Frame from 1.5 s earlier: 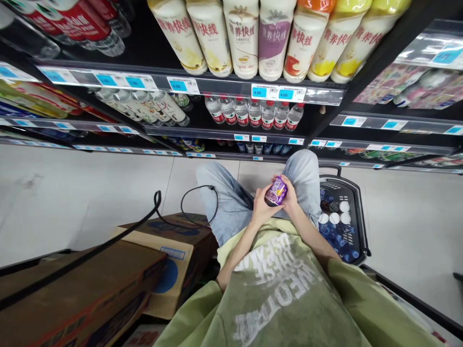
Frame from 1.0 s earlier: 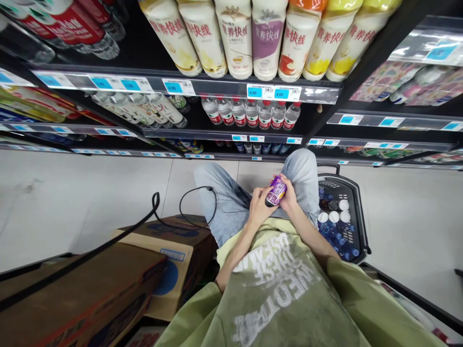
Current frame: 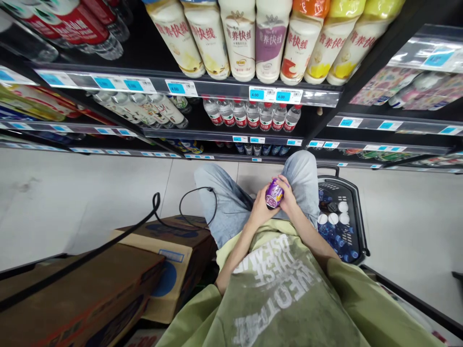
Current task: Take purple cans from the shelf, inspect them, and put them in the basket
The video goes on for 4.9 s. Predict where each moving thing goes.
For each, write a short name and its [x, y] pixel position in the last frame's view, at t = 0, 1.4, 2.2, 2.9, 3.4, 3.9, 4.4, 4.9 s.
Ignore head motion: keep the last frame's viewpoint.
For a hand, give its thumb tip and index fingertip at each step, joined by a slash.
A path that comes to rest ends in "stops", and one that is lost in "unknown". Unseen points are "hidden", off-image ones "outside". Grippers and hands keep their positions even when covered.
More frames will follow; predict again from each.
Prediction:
purple drink can: [274, 194] [273, 191] [276, 200] [320, 188] [317, 191] [316, 193] [312, 190] [311, 191]
left hand: [279, 208]/[270, 184] [277, 200]/[269, 187] [265, 190]/[277, 199] [279, 198]/[281, 198] [274, 201]/[275, 201] stops
right hand: [276, 182]/[280, 177] [278, 180]/[280, 177] [276, 194]/[276, 188] [325, 188]/[329, 186] unknown

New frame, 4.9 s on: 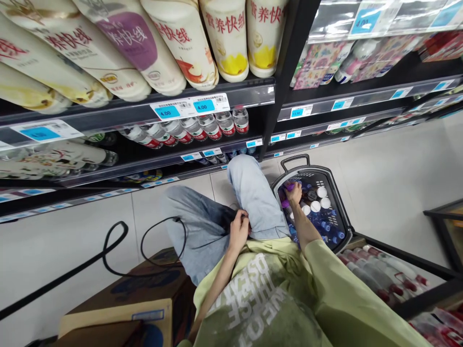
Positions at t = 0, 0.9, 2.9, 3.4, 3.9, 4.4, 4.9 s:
purple drink can: hidden hidden outside outside [292, 164] [251, 208] [257, 216]
right hand: [287, 190]/[291, 185] [298, 205]/[298, 203] outside outside [283, 170]/[293, 156] [253, 202]/[245, 198] [262, 211]/[255, 200]

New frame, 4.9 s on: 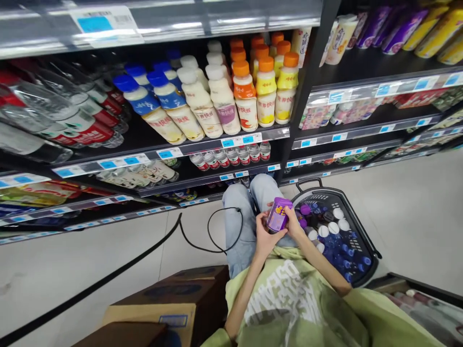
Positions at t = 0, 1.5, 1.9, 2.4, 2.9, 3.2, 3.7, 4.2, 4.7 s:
right hand: [283, 206]/[277, 202] [289, 196]/[277, 199] stops

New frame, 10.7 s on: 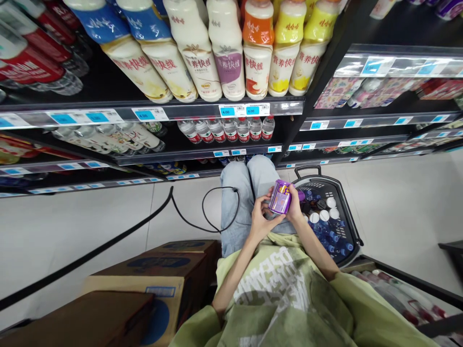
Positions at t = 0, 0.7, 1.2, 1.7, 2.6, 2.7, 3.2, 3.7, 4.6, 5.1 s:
left hand: [283, 215]/[270, 200] [281, 214]/[269, 200] [278, 210]/[269, 199] [279, 210]/[267, 201] [275, 209]/[272, 200] [276, 209]/[273, 200] [283, 215]/[272, 199] [283, 215]/[271, 199] [280, 208]/[278, 212] [267, 202]/[283, 219]

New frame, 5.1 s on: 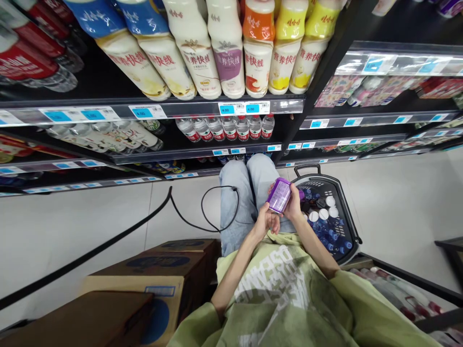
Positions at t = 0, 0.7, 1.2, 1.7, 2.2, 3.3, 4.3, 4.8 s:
purple drink can: [279, 196] [280, 194] [280, 195] [279, 196] [281, 196] [281, 197] [288, 204] [335, 195]
left hand: [267, 201]/[283, 218] [271, 201]/[280, 220] [286, 212]/[273, 205] [284, 213]/[270, 207] [280, 211]/[274, 212] [284, 214]/[274, 213] [270, 203]/[275, 225] [285, 209]/[282, 220]
right hand: [290, 182]/[279, 187] [291, 181]/[279, 184] [291, 181]/[278, 184] [289, 182]/[277, 184] [291, 183]/[281, 185] [291, 183]/[280, 185] [292, 209]/[292, 194] [331, 196]/[341, 190]

